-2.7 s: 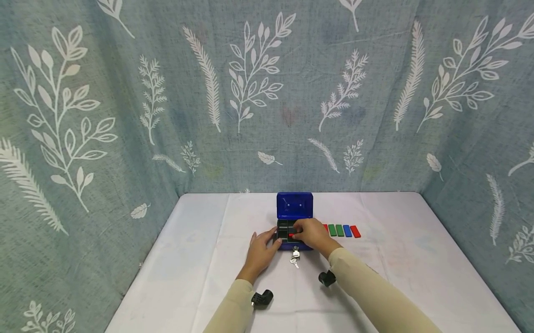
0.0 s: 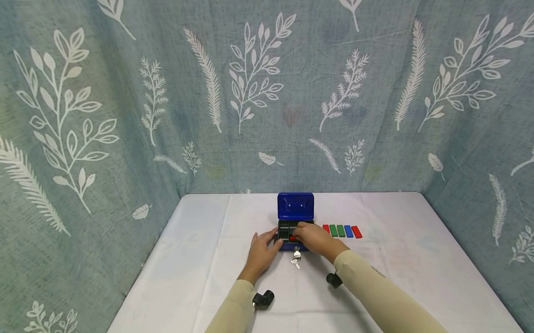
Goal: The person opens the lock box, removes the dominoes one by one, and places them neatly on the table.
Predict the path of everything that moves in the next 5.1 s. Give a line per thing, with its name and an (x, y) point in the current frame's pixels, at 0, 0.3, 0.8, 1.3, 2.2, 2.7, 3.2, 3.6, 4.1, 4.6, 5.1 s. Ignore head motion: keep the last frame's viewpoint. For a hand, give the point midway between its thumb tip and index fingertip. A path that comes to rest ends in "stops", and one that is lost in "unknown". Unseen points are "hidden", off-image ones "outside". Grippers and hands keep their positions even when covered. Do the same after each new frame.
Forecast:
red domino: (293, 239) (293, 239) (293, 239) (293, 239) (293, 240) (293, 237) (298, 228) (299, 229) (304, 225) (306, 226) (312, 226)
right hand: (284, 238) (285, 238) (286, 241) (285, 243) (284, 242) (282, 235) (287, 225) (289, 222) (294, 219) (296, 221) (302, 221)

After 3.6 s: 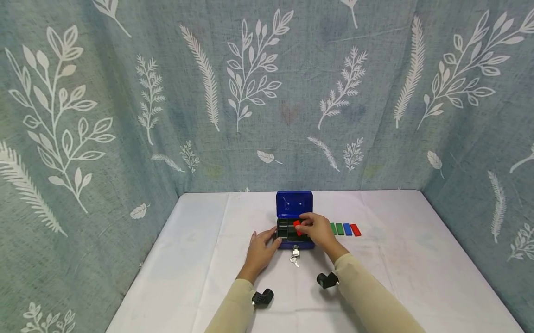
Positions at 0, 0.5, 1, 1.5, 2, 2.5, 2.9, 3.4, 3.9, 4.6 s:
red domino: (298, 228) (303, 223) (305, 224) (311, 224) (316, 225) (326, 224) (333, 225) (342, 225) (350, 225) (362, 226)
right hand: (288, 221) (292, 217) (295, 220) (301, 220) (306, 219) (316, 220) (323, 220) (332, 220) (339, 220) (351, 221)

